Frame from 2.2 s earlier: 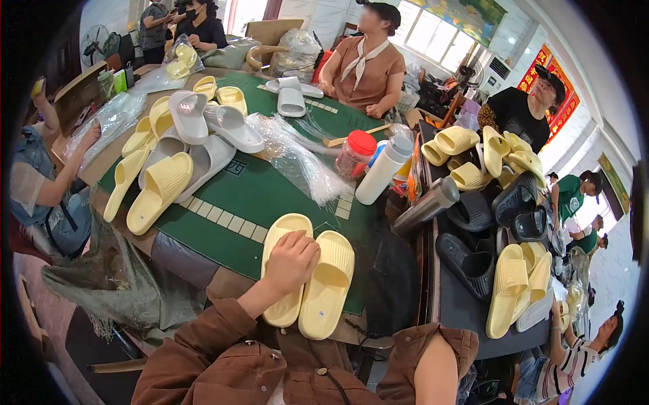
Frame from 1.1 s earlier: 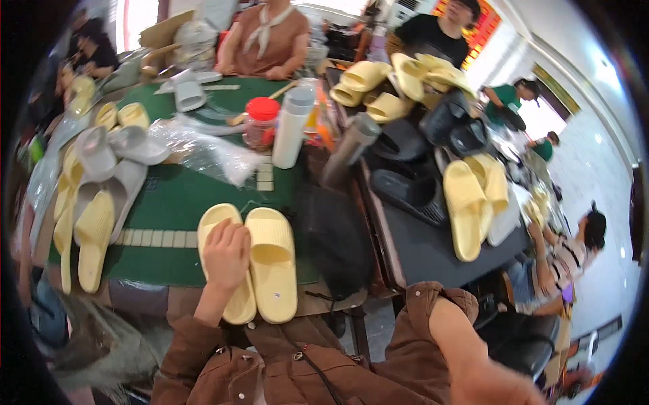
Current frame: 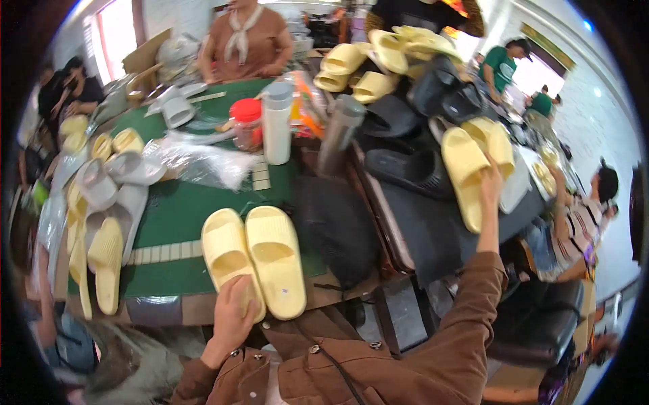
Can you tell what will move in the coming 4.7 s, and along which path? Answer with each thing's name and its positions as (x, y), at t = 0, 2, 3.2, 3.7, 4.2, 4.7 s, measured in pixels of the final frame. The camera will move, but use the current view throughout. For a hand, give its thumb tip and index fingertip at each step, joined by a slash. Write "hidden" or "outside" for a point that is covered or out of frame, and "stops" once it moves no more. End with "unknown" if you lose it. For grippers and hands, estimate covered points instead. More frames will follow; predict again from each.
pair of yellow slippers: (253, 263) (128, 232) (115, 208) stops
yellow slipper: (465, 174) (437, 194) (446, 206) (432, 181) (247, 253) (217, 256)
yellow slipper: (497, 154) (470, 171) (470, 171) (462, 136) (267, 212) (266, 231)
left hand: (254, 300)/(251, 278) (143, 238)/(131, 219) (132, 225)/(121, 208) (171, 256)/(166, 232) (198, 255)/(184, 226) (192, 260)/(186, 229)
right hand: (491, 173)/(496, 159) (462, 197)/(462, 187) (464, 195)/(461, 178) (465, 184)/(460, 172) (247, 235)/(247, 214) (281, 215)/(272, 192)

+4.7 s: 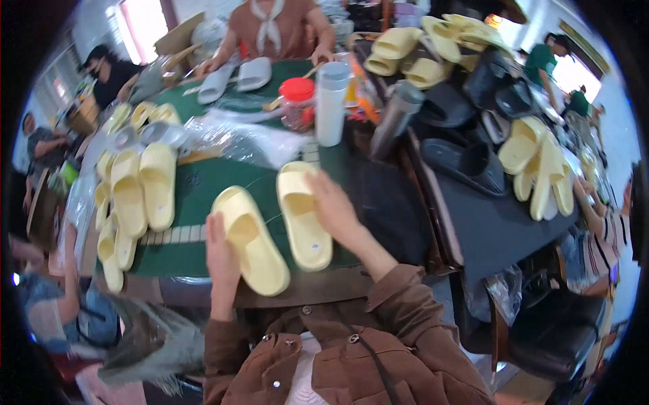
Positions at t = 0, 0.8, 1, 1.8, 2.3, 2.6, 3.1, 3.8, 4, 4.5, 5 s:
yellow slipper: (250, 240) (271, 254) (270, 250) stops
yellow slipper: (303, 216) (309, 247) stops
black slipper: (463, 166) (463, 166) (463, 166) (452, 208) (446, 206) (445, 205) (442, 179) (479, 216) (486, 227) (477, 211) (464, 204)
black slipper: hidden hidden hidden (466, 148) (466, 148) (466, 148) (466, 148) (480, 171) (484, 177) (476, 155) (461, 156)
left hand: (224, 245)/(218, 213) (260, 250)/(257, 220) (280, 256)/(276, 225) unknown
right hand: (319, 199)/(310, 175) (470, 162)/(476, 148) (463, 163)/(486, 146) (483, 214)/(496, 198) (496, 206)/(497, 185) (487, 204)/(481, 184) (487, 176)/(489, 157) (518, 214)/(522, 187) (523, 218)/(528, 193) (520, 188)/(520, 160) (478, 196)/(475, 182)

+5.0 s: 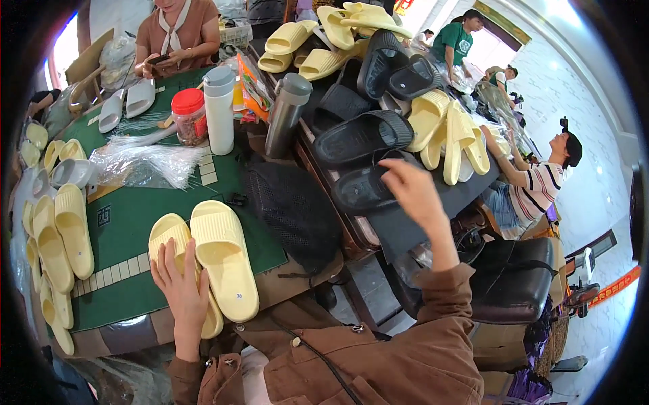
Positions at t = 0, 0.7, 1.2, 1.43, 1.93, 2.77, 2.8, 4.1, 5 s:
black slipper: (373, 186) (386, 195) (424, 219) (429, 180) (422, 188) stops
black slipper: (363, 139) (367, 149) (402, 159) (391, 154) stops
thin clear plastic tie: hidden hidden hidden hidden hidden hidden hidden (272, 182) (315, 286)
left hand: (200, 272)/(189, 243) (201, 276)/(190, 244) (213, 310)/(204, 272) (227, 312)/(216, 275) (227, 290)/(212, 260) (175, 262)/(172, 250) (166, 252)/(164, 241) (182, 188)/(180, 160) (200, 266)/(204, 259)
right hand: (389, 175)/(384, 162) (373, 163)/(398, 150) (410, 176)/(437, 159) (399, 168)/(418, 150) (330, 188)/(329, 165) (221, 182)/(221, 176) (222, 183)/(222, 177) (342, 250)/(328, 244) (419, 304)/(416, 307)

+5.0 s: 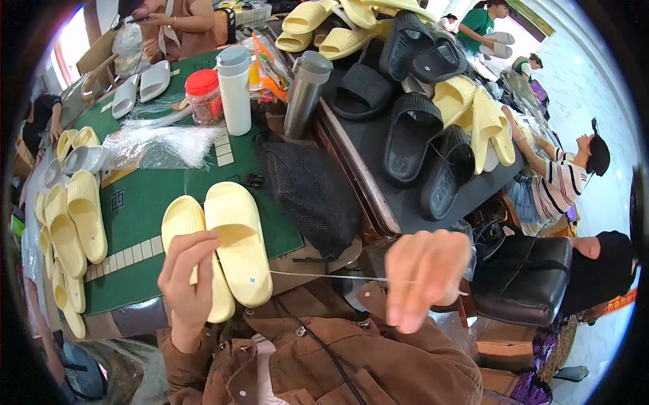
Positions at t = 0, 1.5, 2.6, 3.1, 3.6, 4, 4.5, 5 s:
yellow slipper: (196, 257) (192, 263) (197, 258) (209, 260) stops
yellow slipper: (238, 244) (239, 243) (235, 243) (248, 248) (256, 246) stops
left hand: (208, 251)/(213, 244) (228, 263)/(196, 241) (224, 249)/(213, 249) (239, 241)/(227, 249) (239, 236)/(222, 238) (235, 231)/(210, 218) (236, 236)/(206, 210) (240, 237)/(223, 234)
right hand: (434, 303)/(430, 306) (217, 244)/(221, 233) (213, 256)/(219, 235) (252, 189)/(249, 187) (240, 190)/(241, 186) (233, 193)/(229, 189) (223, 191)/(223, 190) (212, 199)/(215, 192)

